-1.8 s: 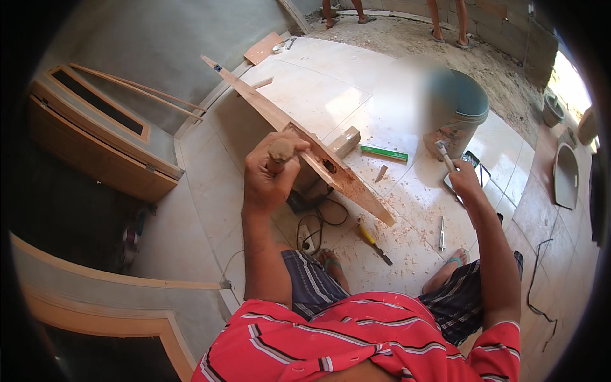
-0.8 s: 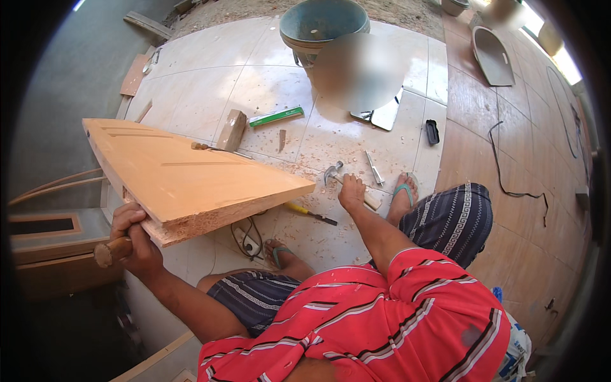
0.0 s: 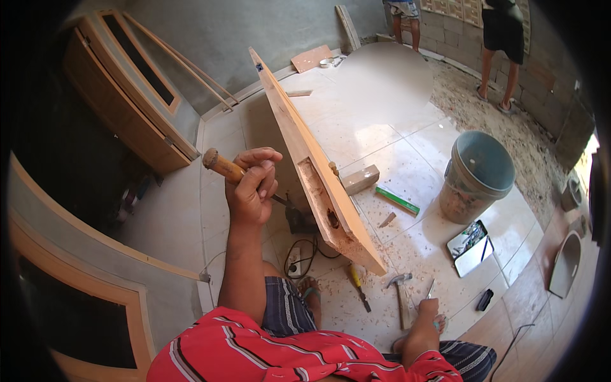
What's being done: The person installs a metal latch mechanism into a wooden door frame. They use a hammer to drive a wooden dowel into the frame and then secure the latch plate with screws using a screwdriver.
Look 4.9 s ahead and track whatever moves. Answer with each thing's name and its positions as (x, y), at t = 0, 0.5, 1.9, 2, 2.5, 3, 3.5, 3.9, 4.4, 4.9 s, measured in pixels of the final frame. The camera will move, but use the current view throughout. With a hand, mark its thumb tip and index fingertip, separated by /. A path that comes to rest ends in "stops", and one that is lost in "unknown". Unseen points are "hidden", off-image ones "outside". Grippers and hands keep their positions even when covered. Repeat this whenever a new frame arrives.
chisel with wooden handle: (243, 178) (270, 166) (293, 172) (294, 171) (311, 171) (312, 169) (305, 169) stops
silver metal flush bolt latch: (431, 291) (436, 218) (316, 179) (314, 178) (319, 187) (329, 196) (328, 194) (336, 199) stops
left hand: (267, 167)/(268, 153) (289, 157)/(291, 147) (313, 165)/(309, 154) (318, 166)/(307, 152) (332, 169)/(312, 154) (331, 169)/(311, 154) (325, 169)/(306, 152) (320, 165)/(303, 149) stops
right hand: (428, 302)/(431, 302) (441, 229)/(436, 220) (343, 214)/(333, 186) (341, 215)/(331, 187) (332, 226)/(335, 193) (359, 250)/(344, 223) (373, 242)/(346, 209) (364, 251)/(369, 202) (372, 245)/(359, 214) (374, 248)/(364, 212)

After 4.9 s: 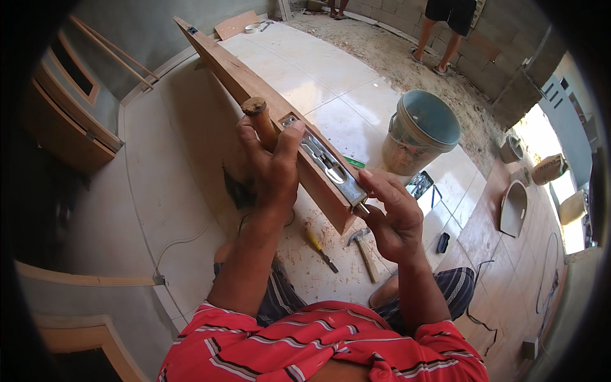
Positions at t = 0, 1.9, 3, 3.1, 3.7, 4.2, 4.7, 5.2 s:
chisel with wooden handle: (266, 133) (268, 136) (256, 126) (255, 125) (273, 123) (265, 119) stops
silver metal flush bolt latch: (326, 162) (324, 159) (313, 153) (311, 152) (318, 153) (325, 154) (320, 155) (324, 159)
left hand: (294, 125)/(267, 109) (299, 125)/(271, 114) (281, 114)/(263, 108) (279, 114)/(263, 108) (305, 118)/(265, 109) (296, 117)/(268, 108) stops
right hand: (366, 211)/(362, 174) (362, 206)/(365, 197) (349, 202)/(345, 187) (349, 198)/(346, 186) (351, 194)/(348, 184) (340, 171)/(311, 128) (342, 175)/(303, 128) (354, 179)/(308, 130)

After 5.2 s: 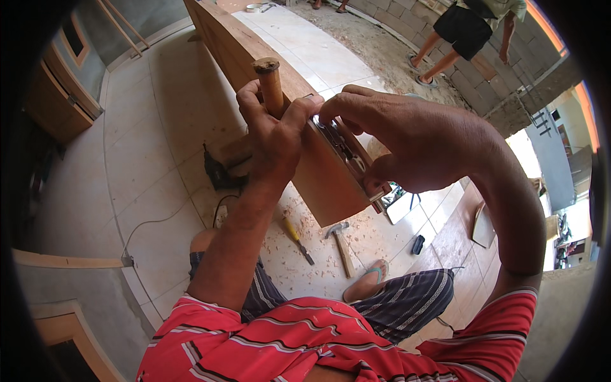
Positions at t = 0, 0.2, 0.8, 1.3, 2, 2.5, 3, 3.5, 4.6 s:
chisel with wooden handle: (273, 96) (272, 95) (273, 97) (272, 97) (269, 98) (269, 97) (269, 98) (264, 108) (269, 102)
silver metal flush bolt latch: (342, 148) (341, 149) (337, 156) (363, 148) (383, 149) (381, 150) (394, 148) (512, 127) (460, 169)
left hand: (313, 98)/(273, 83) (311, 98)/(272, 84) (313, 98)/(274, 85) (312, 97)/(271, 82) (306, 97)/(270, 83) (305, 99)/(268, 82) (304, 98)/(267, 80) (277, 95)/(261, 84) (296, 93)/(263, 81)
right hand: (370, 173)/(330, 114) (373, 177)/(343, 122) (370, 178)/(352, 130) (371, 173)/(352, 132) (341, 129)/(335, 127) (338, 132)/(330, 128) (347, 134)/(337, 130) (396, 142)/(404, 136) (457, 157)/(449, 148)

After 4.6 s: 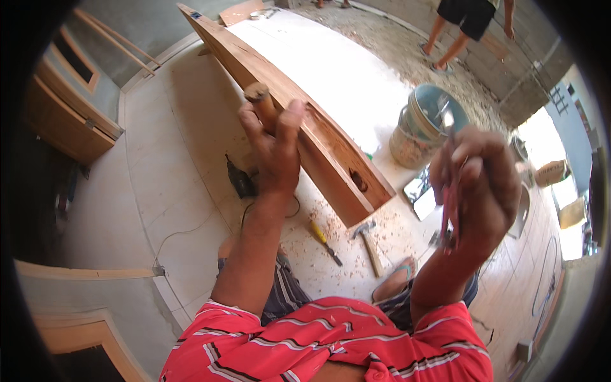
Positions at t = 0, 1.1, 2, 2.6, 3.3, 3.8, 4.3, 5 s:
claw hammer with wooden handle: (370, 247) (370, 247) (370, 247) (364, 244) (375, 230) (453, 163) (486, 213) (492, 228)
chisel with wooden handle: (268, 115) (317, 156) (305, 223) (198, 231) (171, 190) (203, 94) (218, 200) (309, 247)
silver metal flush bolt latch: (449, 181) hidden (385, 236) stops
left hand: (291, 103)/(261, 93) (279, 106)/(261, 96) (306, 213)/(313, 218) (153, 117)/(173, 125) (182, 41)/(241, 70) (249, 23)/(270, 63) (214, 168)/(215, 169) (312, 226)/(299, 225)
right hand: (464, 153)/(455, 143) (384, 223)/(388, 224) (336, 246)/(328, 240) (368, 250)/(373, 246) (368, 223)/(372, 229) (451, 165)/(439, 170) (488, 213)/(476, 214) (482, 233)/(476, 234)

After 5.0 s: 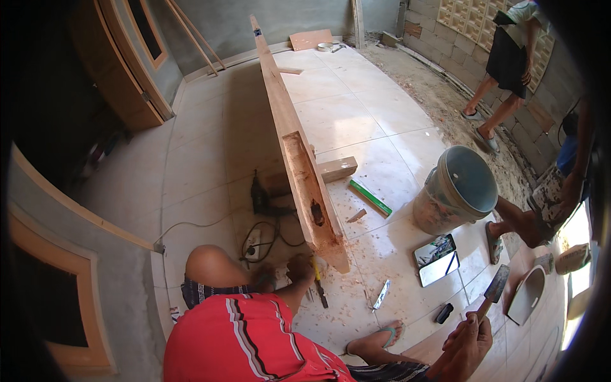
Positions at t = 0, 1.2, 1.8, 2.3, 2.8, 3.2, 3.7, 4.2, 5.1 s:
claw hammer with wooden handle: (482, 309) (457, 314) (447, 309) (442, 310) (439, 310) (429, 304) hidden (494, 5) outside
chisel with wooden handle: (304, 281) (290, 292) stops
chisel with yellow handle: (318, 281) (136, 154) (50, 134) (155, 80) (166, 85) (151, 97) (174, 81) (187, 83) (173, 100)
left hand: (313, 262)/(302, 257) (155, 103)/(164, 102) (127, 15)/(158, 35) outside/(265, 37) outside/(267, 44) outside/(263, 45) outside/(284, 36) outside/(291, 36) (224, 22)/(237, 56)
right hand: (468, 313)/(462, 313) (460, 285)/(451, 296) (455, 279)/(447, 287) (449, 278)/(441, 285) (447, 281)/(439, 290) (438, 276)/(435, 273) unknown

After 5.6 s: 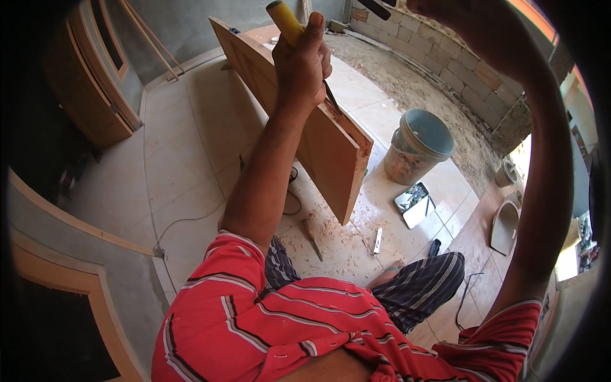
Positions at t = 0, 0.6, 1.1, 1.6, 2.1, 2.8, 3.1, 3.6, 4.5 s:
claw hammer with wooden handle: (380, 8) (280, 15) hidden hidden hidden (387, 21) (383, 13) (377, 2) (434, 28)
chisel with yellow handle: (306, 57) (318, 57) (337, 55) (336, 55) (374, 65) (330, 55) (336, 55) (339, 55) (345, 63)
left hand: (318, 16)/(314, 43) (332, 15)/(322, 44) (359, 17)/(350, 36) (357, 18)/(346, 38) (415, 57)/(391, 69) (364, 21)/(344, 45) (367, 23)/(350, 42) (367, 22)/(352, 40) (374, 36)/(361, 51)
right hand: outside outside outside outside/(379, 1) outside (436, 18)/(438, 8) outside (385, 5)/(387, 9) (442, 40)/(439, 29)

